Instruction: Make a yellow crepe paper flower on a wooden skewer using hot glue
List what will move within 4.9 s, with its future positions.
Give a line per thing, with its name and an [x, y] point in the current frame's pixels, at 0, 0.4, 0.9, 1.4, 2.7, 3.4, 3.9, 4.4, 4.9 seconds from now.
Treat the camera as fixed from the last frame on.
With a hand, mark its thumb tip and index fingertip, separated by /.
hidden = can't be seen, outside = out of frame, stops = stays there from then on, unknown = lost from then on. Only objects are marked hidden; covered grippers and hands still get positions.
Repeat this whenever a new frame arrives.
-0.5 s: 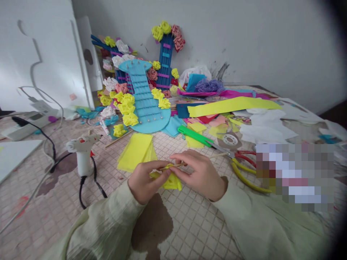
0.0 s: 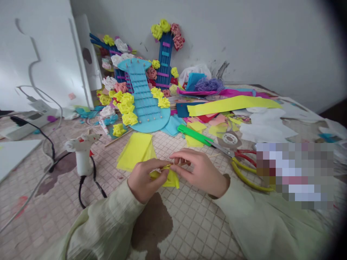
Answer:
white hot glue gun: [82, 149] [82, 149] [82, 149] [82, 149] [82, 149] [82, 149] [76, 149] hidden [158, 238]
folded yellow crepe paper petal strip: [167, 178] [167, 173] [163, 168] [161, 163] [161, 161] [161, 156] stops
left hand: [168, 170]/[173, 167] [167, 169]/[170, 159] [167, 170]/[167, 155] [168, 165]/[165, 151] [165, 161]/[163, 152] [139, 167]/[129, 148] [94, 158]/[86, 159] [112, 220]/[114, 197] [135, 222]/[143, 208]
right hand: [172, 168]/[169, 160] [173, 168]/[171, 157] [176, 165]/[171, 154] [177, 160]/[173, 151] [176, 163]/[181, 162] [179, 160]/[177, 158] [179, 160]/[177, 161] stops

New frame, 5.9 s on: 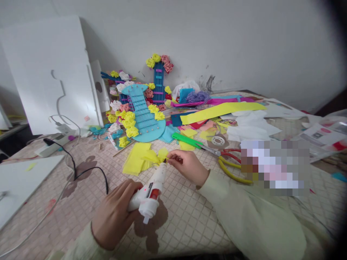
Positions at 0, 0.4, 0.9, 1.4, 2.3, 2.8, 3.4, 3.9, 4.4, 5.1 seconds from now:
white hot glue gun: [150, 194] [150, 194] [150, 193] [147, 193] [131, 191] [82, 156] [89, 156] stops
folded yellow crepe paper petal strip: [156, 157] [156, 157] [156, 157] [156, 157] [159, 160] [158, 158] [158, 157] [162, 152] [158, 157] [156, 161]
thin wooden skewer: [175, 159] [175, 159] [176, 159] [175, 159] [176, 159] [175, 160] [176, 158] [180, 153] [177, 157] [175, 159]
left hand: [136, 203]/[144, 192] [137, 204]/[143, 194] [137, 202]/[143, 195] [136, 201]/[141, 195] [128, 196]/[129, 188] [93, 162]/[89, 168] [77, 159]/[52, 149] [165, 157]/[164, 150] [164, 160]/[163, 158] [162, 163]/[162, 163]
right hand: [168, 161]/[167, 161] [168, 161]/[167, 161] [168, 160]/[166, 161] [168, 161]/[167, 160] [169, 161]/[167, 161] [170, 160]/[168, 160] [170, 159]/[169, 158] [173, 154]/[172, 153] [171, 158]/[169, 158] [170, 161]/[168, 160]

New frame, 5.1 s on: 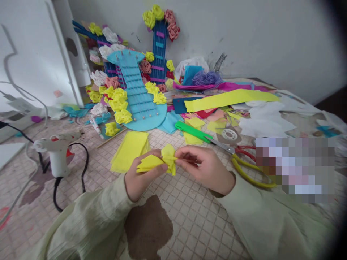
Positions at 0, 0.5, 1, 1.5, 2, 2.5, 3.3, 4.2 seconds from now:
folded yellow crepe paper petal strip: [158, 162] [160, 162] [160, 161] [160, 161] [160, 161] [159, 160] [160, 158] [166, 171]
thin wooden skewer: [185, 160] [187, 160] [186, 161] [186, 162] [185, 161] [183, 159] [184, 157] [192, 158]
left hand: [167, 165]/[166, 164] [166, 168]/[166, 161] [162, 162]/[166, 158] [163, 164]/[165, 158] [162, 164]/[163, 157] [159, 164]/[161, 156] [159, 160]/[161, 154] [160, 170]/[174, 166]
right hand: [178, 162]/[175, 160] [178, 161]/[181, 164] [178, 161]/[183, 167] [177, 162]/[183, 168] [177, 161]/[182, 169] [180, 161]/[179, 170] [180, 160]/[173, 159] [178, 168]/[201, 167]

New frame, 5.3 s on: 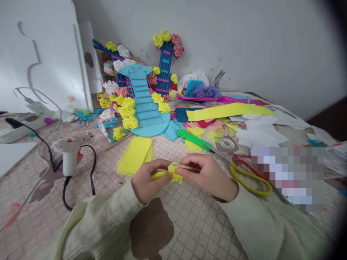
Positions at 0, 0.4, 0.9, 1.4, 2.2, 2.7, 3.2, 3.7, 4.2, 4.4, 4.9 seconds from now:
folded yellow crepe paper petal strip: [168, 175] [168, 177] [171, 182] [170, 182] [168, 180] [168, 176] [166, 175] [169, 169] [168, 171] [167, 171] [165, 174]
thin wooden skewer: [186, 167] [189, 165] [183, 171] [184, 169] [290, 156] [189, 166] [180, 166] [189, 163] [188, 165] [188, 166] [186, 168]
left hand: [175, 174]/[176, 170] [173, 170]/[176, 172] [175, 175]/[178, 176] [175, 173]/[177, 175] [170, 170]/[169, 175] [168, 169]/[169, 171] [168, 170]/[169, 169] [173, 170]/[173, 166] [173, 172]/[172, 169] [173, 171]/[172, 172] [169, 167]/[168, 171]
right hand: [178, 170]/[180, 174] [184, 166]/[174, 163] [180, 171]/[172, 171] [180, 172]/[173, 168] [284, 152]/[274, 146] [192, 168]/[183, 158] [172, 167]/[167, 169] [180, 161]/[176, 161] [179, 165]/[178, 164] [177, 168]/[177, 168] [176, 168]/[172, 170]

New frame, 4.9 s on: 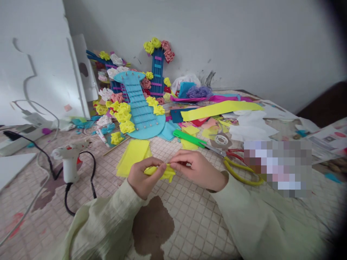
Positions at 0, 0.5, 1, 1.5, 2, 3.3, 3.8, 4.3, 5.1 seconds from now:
white hot glue gun: [70, 157] [70, 157] [70, 157] [70, 157] [70, 157] [70, 157] [88, 174] [130, 215] [160, 206]
folded yellow crepe paper petal strip: [162, 172] [163, 172] [162, 166] [157, 164] [157, 164] [160, 160] [160, 162] [165, 164] [162, 160]
thin wooden skewer: [181, 165] [182, 166] [183, 162] stops
left hand: [165, 165]/[165, 169] [167, 166]/[166, 169] [165, 165]/[163, 163] [170, 166]/[167, 162] [169, 164]/[166, 161] [90, 180]/[94, 177] unknown
right hand: [172, 165]/[168, 168] [172, 167]/[170, 168] [175, 162]/[170, 165] [175, 161]/[170, 165] [176, 161]/[169, 162] [178, 157]/[174, 161] stops

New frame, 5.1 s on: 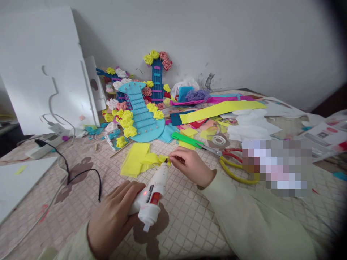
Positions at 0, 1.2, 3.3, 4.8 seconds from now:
white hot glue gun: [151, 197] [147, 194] [82, 160] [82, 160]
folded yellow crepe paper petal strip: [157, 160] [157, 159] [159, 160] [153, 167]
left hand: [141, 204]/[147, 193] [134, 202]/[143, 190] unknown

